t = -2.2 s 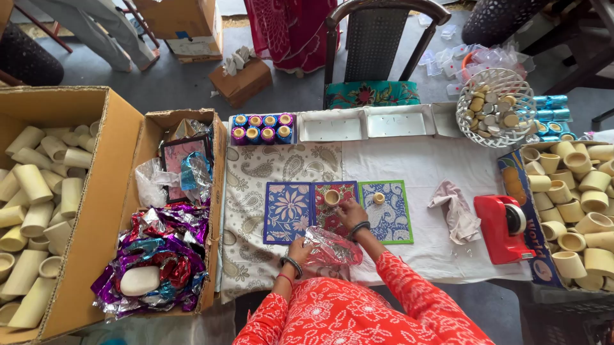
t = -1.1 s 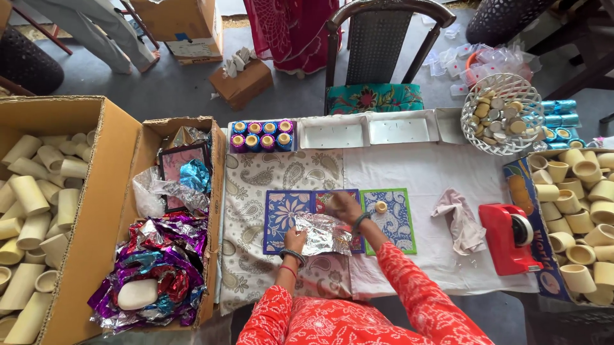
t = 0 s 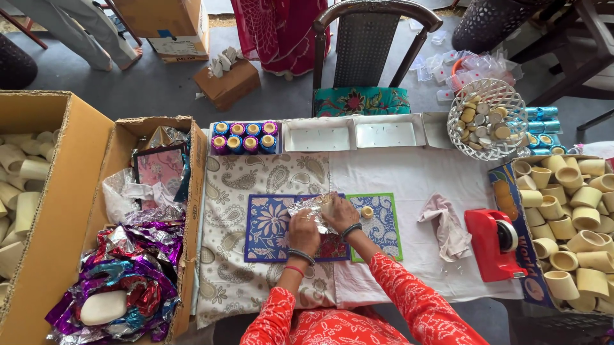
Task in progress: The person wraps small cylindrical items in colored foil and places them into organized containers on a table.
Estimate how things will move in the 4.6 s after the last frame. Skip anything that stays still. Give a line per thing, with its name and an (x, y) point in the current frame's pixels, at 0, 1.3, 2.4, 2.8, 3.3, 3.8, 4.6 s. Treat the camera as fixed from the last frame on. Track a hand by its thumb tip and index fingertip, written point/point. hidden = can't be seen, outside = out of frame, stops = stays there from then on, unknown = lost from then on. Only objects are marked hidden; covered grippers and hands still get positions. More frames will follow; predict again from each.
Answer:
small wooden cylinder: (326, 202) (330, 216) hidden hidden hidden hidden hidden
purple and silver foil sheet: (311, 213) (319, 217) (323, 209) (324, 215) (319, 214) (318, 215) (323, 211)
left hand: (315, 222)/(315, 216) (324, 228)/(320, 206) (325, 224)/(322, 195) (318, 225)/(326, 207) (314, 229)/(322, 211) (311, 233)/(320, 213) (318, 223)/(314, 224)
right hand: (320, 215)/(334, 200) (340, 204)/(343, 202) (328, 223)/(330, 212) (343, 222)/(348, 213) (329, 216)/(333, 208) (322, 220)/(329, 210) (331, 212)/(341, 201)

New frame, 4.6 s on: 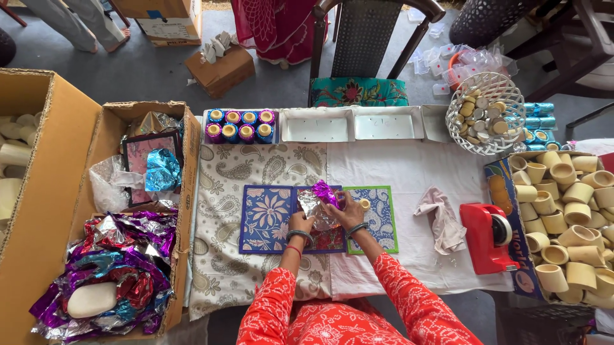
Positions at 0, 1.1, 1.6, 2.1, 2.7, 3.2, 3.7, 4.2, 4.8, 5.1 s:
small wooden cylinder: hidden (332, 203) (329, 206) (323, 201) (321, 201) (317, 202) (322, 201) (325, 203) (321, 215) (309, 220)
purple and silver foil sheet: (320, 203) (331, 204) (329, 206) (320, 202) (319, 201) (316, 202) (322, 201) (325, 203) (321, 215) (309, 220)
left hand: (315, 216)/(311, 216) (324, 195)/(329, 191) (321, 199)/(328, 190) (308, 202)/(297, 204) (297, 201)/(298, 206) (309, 208)/(304, 207) (315, 209)/(321, 193) (316, 206)/(320, 198) (316, 223)/(324, 198) (309, 234)/(297, 225)
right hand: (329, 204)/(339, 193) (325, 205)/(337, 196) (321, 212)/(331, 197) (322, 211)/(331, 199) (321, 212)/(329, 199) (318, 215)/(327, 201) (320, 210)/(326, 195) (323, 210)/(326, 195) (321, 221)/(323, 203) (319, 236)/(320, 213)

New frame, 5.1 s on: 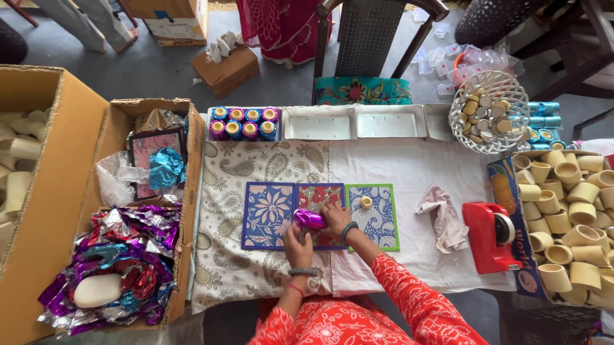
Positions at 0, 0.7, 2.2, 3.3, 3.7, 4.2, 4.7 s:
small wooden cylinder: (310, 219) (316, 218) (325, 191) (322, 191) (321, 188) stops
purple and silver foil sheet: (310, 219) (316, 218) (325, 191) (322, 191) (321, 188) stops
left hand: (310, 233)/(298, 224) (326, 229)/(323, 214) (339, 205)/(325, 178) (338, 201)/(324, 177) (332, 197)/(317, 175) stops
right hand: (320, 235)/(321, 213) (315, 236)/(316, 217) (338, 193)/(343, 187) (333, 201)/(329, 187) (316, 202)/(317, 186) (318, 199)/(320, 182) (327, 205)/(328, 192)

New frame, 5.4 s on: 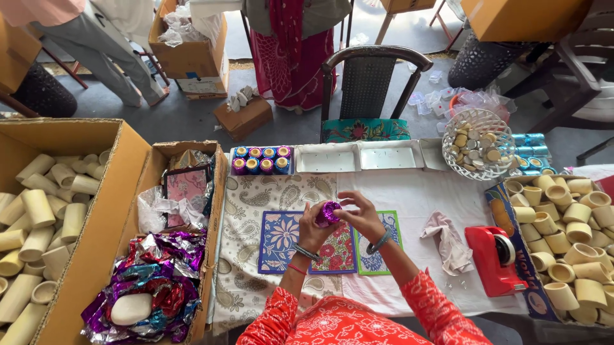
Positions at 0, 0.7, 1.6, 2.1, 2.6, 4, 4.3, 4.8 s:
small wooden cylinder: (328, 214) (326, 212) (329, 216) (327, 214) (325, 214) (322, 214) (325, 213) (316, 207)
purple and silver foil sheet: (328, 214) (326, 212) (329, 216) (327, 214) (325, 214) (322, 214) (325, 213) (316, 207)
left hand: (345, 225)/(330, 200) (341, 224)/(329, 200) (343, 228)/(332, 204) (340, 226)/(330, 204) (336, 223)/(327, 202) (316, 201)/(325, 201) (320, 201)/(329, 202) (308, 195)/(314, 196)
right hand: (337, 208)/(341, 194) (335, 209)/(332, 203) (333, 210)/(331, 204) (337, 208)/(332, 197) (329, 223)/(331, 217) (328, 222)/(334, 189) (330, 222)/(327, 188) (335, 215)/(340, 199)

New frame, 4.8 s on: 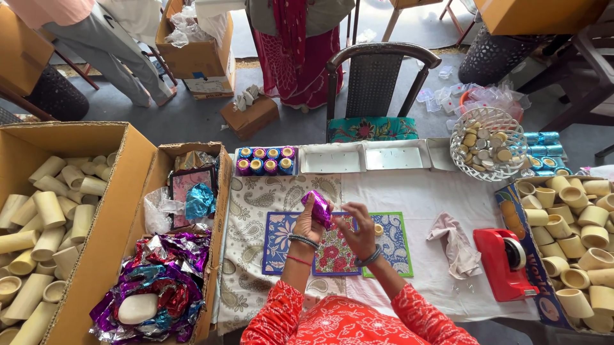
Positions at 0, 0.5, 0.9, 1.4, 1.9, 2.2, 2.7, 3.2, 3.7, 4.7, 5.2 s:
small wooden cylinder: (319, 208) (322, 207) (322, 207) (322, 208) (329, 213) (332, 214) (335, 217) (337, 218) stops
purple and silver foil sheet: (319, 208) (322, 207) (322, 207) (322, 208) (329, 213) (332, 214) (335, 217) (337, 218) stops
left hand: (311, 196)/(317, 197) (314, 196)/(322, 197) (312, 195)/(322, 197) (313, 198)/(323, 202) (326, 205)/(333, 211) (328, 211)/(311, 196) (331, 220)/(328, 206) (330, 217)/(335, 211) (334, 219)/(335, 209) (341, 225)/(335, 209) (344, 226)/(335, 209)
right hand: (338, 217)/(343, 201) (330, 212)/(340, 189) (331, 211)/(336, 207) (332, 220)/(332, 211) (336, 223)/(326, 196) (336, 224)/(332, 199) (342, 222)/(337, 202) (354, 215)/(347, 199) (343, 223)/(340, 204) (346, 221)/(343, 208) (347, 211)/(340, 208)

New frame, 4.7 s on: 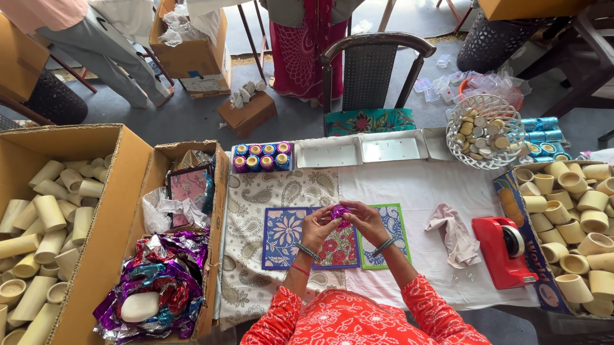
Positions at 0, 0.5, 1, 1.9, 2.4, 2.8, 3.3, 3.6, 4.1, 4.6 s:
small wooden cylinder: (339, 214) (338, 213) (336, 203) (333, 201) (336, 202) (329, 209) (331, 211) stops
purple and silver foil sheet: (339, 214) (338, 213) (336, 203) (333, 201) (336, 202) (329, 209) (331, 211) stops
left hand: (340, 220)/(334, 204) (342, 221)/(333, 203) (333, 208)/(332, 196) (332, 202)/(330, 192) (331, 204)/(327, 194) (328, 209)/(320, 200) (328, 210)/(321, 204) stops
right hand: (345, 215)/(341, 202) (346, 205)/(339, 202) (340, 201)/(338, 194) (339, 202)/(337, 190) (338, 205)/(336, 191) (444, 233)/(446, 228) (539, 267)/(539, 264) (537, 265)/(538, 268) (541, 275)/(540, 277) (544, 283)/(545, 283)

